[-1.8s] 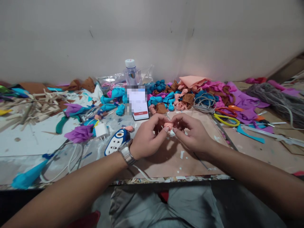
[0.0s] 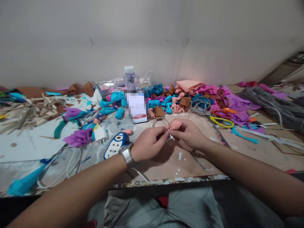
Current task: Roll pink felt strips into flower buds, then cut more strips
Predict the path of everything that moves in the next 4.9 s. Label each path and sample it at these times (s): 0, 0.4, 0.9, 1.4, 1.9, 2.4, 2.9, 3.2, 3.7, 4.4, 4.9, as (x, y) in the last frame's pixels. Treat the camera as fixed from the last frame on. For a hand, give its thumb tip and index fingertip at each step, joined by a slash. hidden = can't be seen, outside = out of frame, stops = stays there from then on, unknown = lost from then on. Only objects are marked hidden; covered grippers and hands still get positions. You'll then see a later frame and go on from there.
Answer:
rolled pink felt flower bud: (175, 125) (168, 121) (172, 109) hidden hidden hidden hidden hidden hidden hidden hidden
pink felt sheet: (189, 85) (189, 85) (189, 85) (189, 85) (190, 82) (206, 56) (170, 117) (167, 114) (163, 113) (169, 113) (169, 113)
left hand: (170, 133)/(167, 141) (172, 140)/(164, 147) (172, 140)/(165, 145) (171, 140)/(164, 146) (171, 139)/(163, 145) (162, 122)/(161, 115) (161, 121)/(159, 112) (165, 140)/(167, 131) (162, 132)/(169, 128) (160, 124)/(161, 121) (159, 124)/(161, 121)
right hand: (167, 132)/(169, 132) (164, 125)/(170, 134) (169, 112)/(177, 117) (161, 104)/(171, 106) (177, 93)/(182, 89) (247, 40)/(230, 29) (184, 99)/(176, 100) (174, 118)/(174, 106) (173, 127)/(168, 118) (172, 129)/(171, 129) (170, 139)/(171, 131)

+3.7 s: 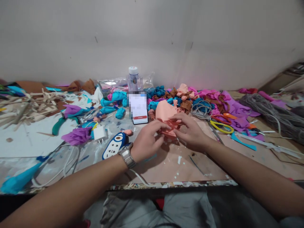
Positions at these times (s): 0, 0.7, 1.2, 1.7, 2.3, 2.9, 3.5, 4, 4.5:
pink felt sheet: (166, 116) (173, 117) (173, 117) (172, 120) (171, 121) (174, 138) (178, 149) (178, 151) (176, 146)
left hand: (163, 134)/(171, 130) (161, 126)/(163, 123) (161, 126)/(163, 123) (166, 134)/(166, 125) (165, 131)/(166, 132) (173, 149)/(167, 150) (177, 142)/(175, 126) (168, 141)/(173, 127) (156, 129)/(156, 110)
right hand: (174, 130)/(170, 120) (173, 133)/(172, 132) (171, 142)/(171, 134) (173, 130)/(176, 130) (174, 129)/(173, 118) (170, 132)/(171, 125) (177, 137)/(178, 139) (173, 138)/(172, 139) (179, 135)/(180, 137)

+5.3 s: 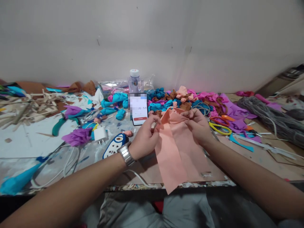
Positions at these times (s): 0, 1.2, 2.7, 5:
pink felt sheet: (180, 146) (181, 158) (178, 155) (191, 124)
left hand: (156, 132)/(163, 124) (160, 138)/(167, 120) (162, 141)/(169, 125) (172, 145)/(174, 129)
right hand: (186, 123)/(191, 119) (186, 123)/(177, 114) (190, 119)/(190, 110) (191, 92)/(187, 79)

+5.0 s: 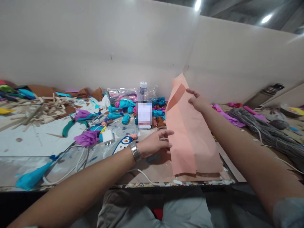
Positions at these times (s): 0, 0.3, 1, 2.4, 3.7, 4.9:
pink felt sheet: (189, 130) (190, 132) (192, 139) (186, 138) (199, 138) (215, 148)
scissors with yellow and red handles: (211, 132) (211, 132) (211, 132) hidden hidden outside
left hand: (174, 147)/(175, 133) (175, 150)/(178, 138) (179, 154)/(180, 146) (178, 150)/(178, 148) (200, 172)/(196, 164) (224, 201)/(214, 190)

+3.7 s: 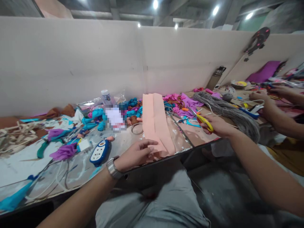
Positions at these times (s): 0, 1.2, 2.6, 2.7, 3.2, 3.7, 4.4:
pink felt sheet: (156, 125) (171, 130) (169, 131) stops
scissors with yellow and red handles: hidden (204, 192) (198, 185) stops
left hand: (156, 149)/(159, 146) (178, 163)/(177, 160) (179, 169)/(179, 168) (179, 169)/(179, 168) (180, 170)/(179, 169) (182, 175)/(182, 171) (179, 172)/(180, 171)

